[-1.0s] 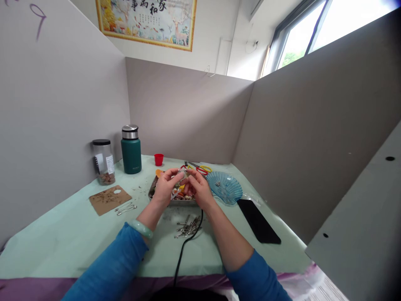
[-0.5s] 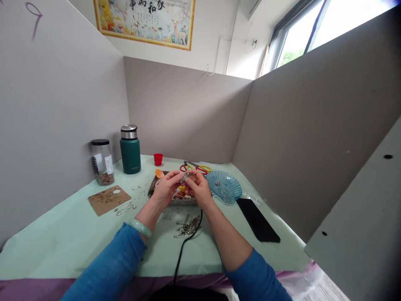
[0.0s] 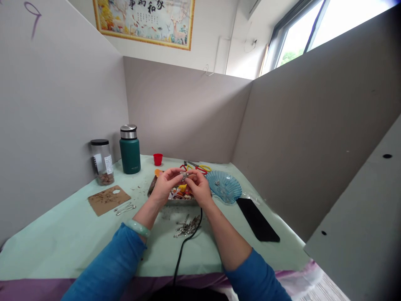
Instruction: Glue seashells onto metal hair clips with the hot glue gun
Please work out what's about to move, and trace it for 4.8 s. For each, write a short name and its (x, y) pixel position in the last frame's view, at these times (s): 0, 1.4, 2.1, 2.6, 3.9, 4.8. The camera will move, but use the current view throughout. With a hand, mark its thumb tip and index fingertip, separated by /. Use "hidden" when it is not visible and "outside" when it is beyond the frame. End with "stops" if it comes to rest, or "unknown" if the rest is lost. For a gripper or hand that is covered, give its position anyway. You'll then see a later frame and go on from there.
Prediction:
left hand: (184, 175)/(183, 172) (183, 178)/(182, 175) (178, 178)/(178, 173) (183, 176)/(176, 173) (184, 175)/(181, 179) (180, 172)/(177, 183)

